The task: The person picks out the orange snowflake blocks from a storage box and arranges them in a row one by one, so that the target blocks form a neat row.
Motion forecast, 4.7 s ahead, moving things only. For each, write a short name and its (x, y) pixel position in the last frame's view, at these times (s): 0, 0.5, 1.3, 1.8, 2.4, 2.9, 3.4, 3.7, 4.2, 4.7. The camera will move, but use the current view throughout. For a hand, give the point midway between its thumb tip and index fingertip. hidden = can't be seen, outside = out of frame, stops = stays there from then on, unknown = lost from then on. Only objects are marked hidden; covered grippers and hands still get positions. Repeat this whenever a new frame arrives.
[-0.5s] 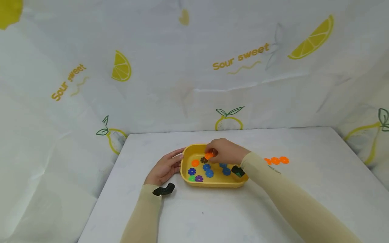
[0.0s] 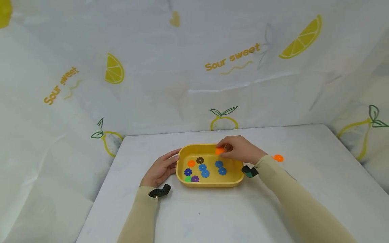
orange snowflake block: (220, 151) (247, 146) (284, 150) (287, 153) (287, 154) stops
right hand: (223, 153) (251, 148) (288, 152) (291, 155) (291, 157) (290, 157) (290, 157) (290, 157) (290, 154) (231, 145)

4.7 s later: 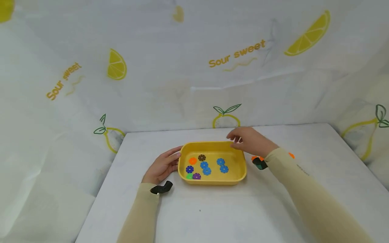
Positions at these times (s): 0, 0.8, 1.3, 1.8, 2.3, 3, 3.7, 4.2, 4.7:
orange snowflake block: (193, 161) (193, 161) (191, 160) (192, 160) (195, 157) (213, 146) (264, 145) (291, 148) (298, 151)
right hand: (234, 144) (193, 162) (193, 163) (194, 163) (195, 160) (216, 149) (268, 147) (294, 150) (302, 153)

